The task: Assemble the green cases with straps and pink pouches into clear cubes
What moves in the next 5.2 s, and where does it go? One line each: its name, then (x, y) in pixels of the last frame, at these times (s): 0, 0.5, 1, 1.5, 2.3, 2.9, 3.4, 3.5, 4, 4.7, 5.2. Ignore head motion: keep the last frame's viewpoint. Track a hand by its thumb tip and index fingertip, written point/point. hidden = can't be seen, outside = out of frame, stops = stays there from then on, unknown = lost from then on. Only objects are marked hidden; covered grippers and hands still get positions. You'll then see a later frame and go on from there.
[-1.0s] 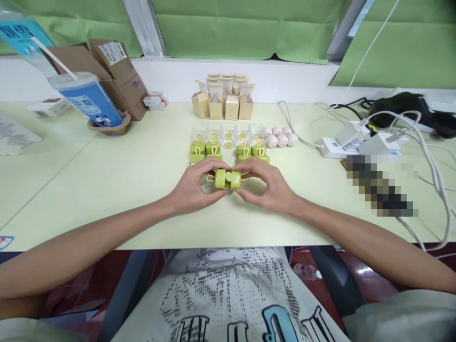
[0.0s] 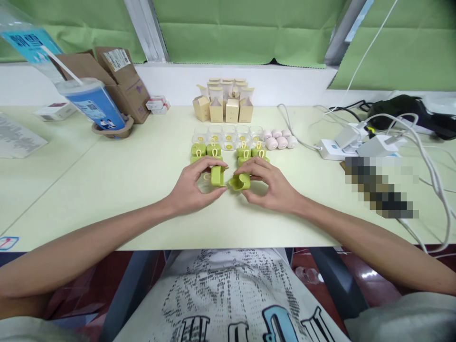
green case with strap: (217, 176) (212, 170) (212, 170) (217, 170) (227, 184) (224, 186) (222, 182) (222, 182) (228, 180) (230, 188) (231, 185)
green case with strap: (240, 181) (235, 189) (289, 147) (280, 167) stops
pale pink pouch: (291, 143) (291, 143) (292, 143) (293, 143) (239, 177) (232, 185) (229, 177) (227, 178) (227, 180) (228, 188) (229, 185)
left hand: (226, 189)/(226, 168) (222, 179)/(217, 158) (220, 179)/(217, 160) (224, 179)/(219, 159) (233, 197)/(232, 172) (233, 194)/(235, 174) (240, 199)/(232, 170) (241, 199)/(232, 171) (239, 192)/(234, 174) (235, 192)/(239, 183) (238, 193)/(241, 181)
right hand: (243, 192)/(234, 177) (240, 199)/(235, 185) (279, 152)/(286, 144) (292, 147)/(293, 140) (241, 191)/(243, 168) (236, 194)/(233, 178) (234, 186)/(234, 170) (232, 190)/(231, 171) (237, 192)/(237, 176) (242, 192)/(241, 190) (236, 191)/(240, 183)

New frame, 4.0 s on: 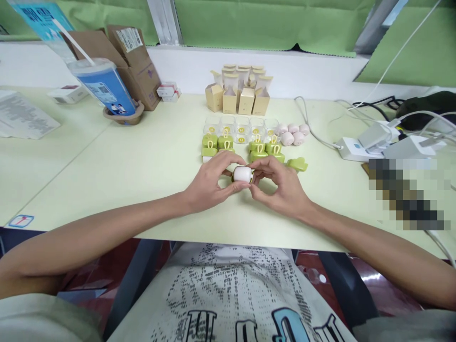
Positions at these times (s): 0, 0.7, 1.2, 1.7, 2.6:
green case with strap: (241, 175) (242, 183) (243, 180) (261, 165) (242, 140)
pale pink pouch: (242, 175) (242, 182) (243, 180) (249, 164) hidden
left hand: (252, 187)/(248, 168) (247, 187)/(252, 178) (251, 189)/(254, 176) (247, 185)/(254, 155) (204, 137)/(201, 131)
right hand: (248, 188)/(250, 170) (254, 188)/(254, 186) (248, 187)/(252, 179) (249, 180)/(261, 159) (248, 146)/(244, 138)

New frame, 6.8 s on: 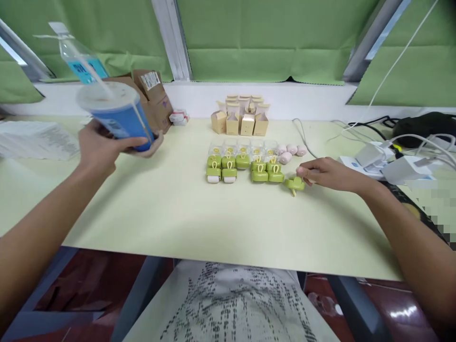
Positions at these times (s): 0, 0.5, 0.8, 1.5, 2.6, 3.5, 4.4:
green case with strap: (296, 183) (298, 191) (277, 183) (247, 199) (243, 200) (248, 192) (246, 195)
pale pink pouch: (308, 175) (320, 179) (309, 177) (260, 183) (250, 196) (248, 191) (246, 196)
blue drink cup with straw: (121, 116) (127, 118) (131, 120) stops
right hand: (291, 173)/(309, 184) (301, 190)/(308, 195) (281, 188)/(288, 192) (257, 192)/(255, 177) (246, 200)/(238, 192) (250, 205)/(253, 187) (251, 209)/(253, 198)

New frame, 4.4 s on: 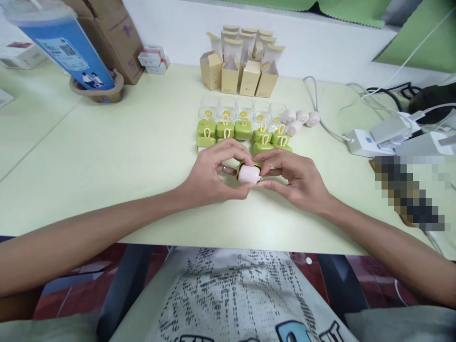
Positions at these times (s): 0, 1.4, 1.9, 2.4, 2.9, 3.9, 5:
green case with strap: (249, 173) (249, 170) (256, 163) (259, 165) (255, 168) (279, 100) (242, 146)
pale pink pouch: (249, 175) (249, 171) (254, 162) (254, 164) (254, 174) (266, 106) (242, 154)
left hand: (250, 186)/(253, 169) (259, 183)/(254, 169) (261, 180)/(259, 153) (256, 180)/(259, 156) (256, 192)/(257, 159) (193, 118)/(191, 109) (207, 131)/(196, 118)
right hand: (254, 191)/(257, 178) (256, 185)/(255, 177) (252, 178)/(255, 155) (254, 179)/(255, 151) (255, 190)/(254, 162) (266, 126)/(267, 88) (252, 143)/(241, 141)

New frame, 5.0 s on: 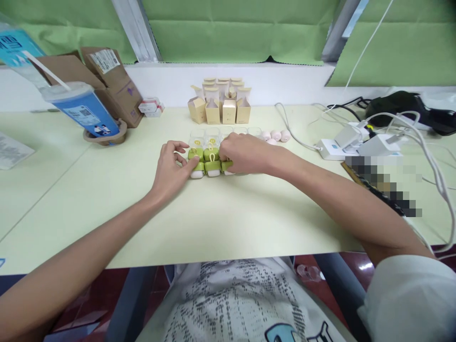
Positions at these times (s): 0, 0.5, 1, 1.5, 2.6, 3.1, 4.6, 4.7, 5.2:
green case with strap: (244, 166) (244, 166) (244, 166) (244, 166) (244, 166) (244, 166) (244, 188) (242, 193) (227, 208)
green case with strap: hidden hidden (244, 157) (245, 161) (244, 161) (244, 161) (247, 177) (250, 181) (278, 154)
left hand: (197, 158)/(187, 149) (195, 155)/(187, 148) (189, 153)/(183, 146) (192, 152)/(184, 148) (189, 154)/(185, 148) (188, 154)/(185, 148) (194, 153)/(189, 152) (205, 165)/(203, 163) (237, 217)/(238, 206)
right hand: (235, 163)/(226, 162) (228, 151)/(228, 151) (243, 150)/(243, 153) (247, 144)/(241, 149) (246, 132)/(235, 134) (241, 134)/(230, 128) (246, 171)/(246, 166) (249, 174)/(249, 170) (278, 151)/(281, 151)

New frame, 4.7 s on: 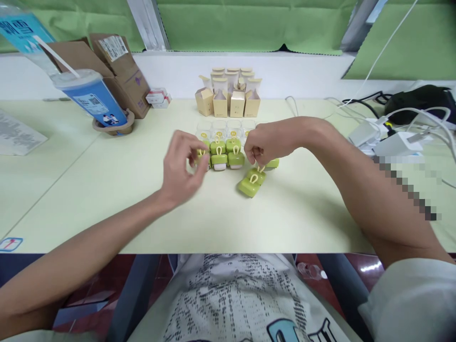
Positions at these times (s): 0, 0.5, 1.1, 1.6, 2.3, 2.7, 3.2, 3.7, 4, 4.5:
green case with strap: (248, 187) (236, 201) (230, 179) (240, 190) (238, 190) (241, 190) (243, 192) (241, 178) (233, 178) (235, 176)
green case with strap: (256, 176) (288, 149) (295, 176) stops
pale pink pouch: (276, 140) (276, 140) (278, 139) (300, 111) (242, 188) (240, 188) (239, 192) (236, 178) (234, 177) (235, 174)
left hand: (211, 158)/(209, 155) (242, 211)/(243, 201) (237, 198)/(244, 170) (241, 203)/(237, 185) (242, 203)/(232, 185) (240, 205)/(231, 184) (243, 204)/(233, 188) (241, 195)/(236, 173) (237, 193)/(234, 173) (237, 189)/(235, 173)
right hand: (256, 170)/(255, 165) (287, 146)/(290, 146) (290, 141)/(281, 137) (290, 129)/(291, 113) (241, 194)/(234, 187) (242, 193)/(235, 189) (244, 190)/(232, 190) (239, 192)/(239, 172) (237, 197)/(233, 169) (238, 187)/(235, 165)

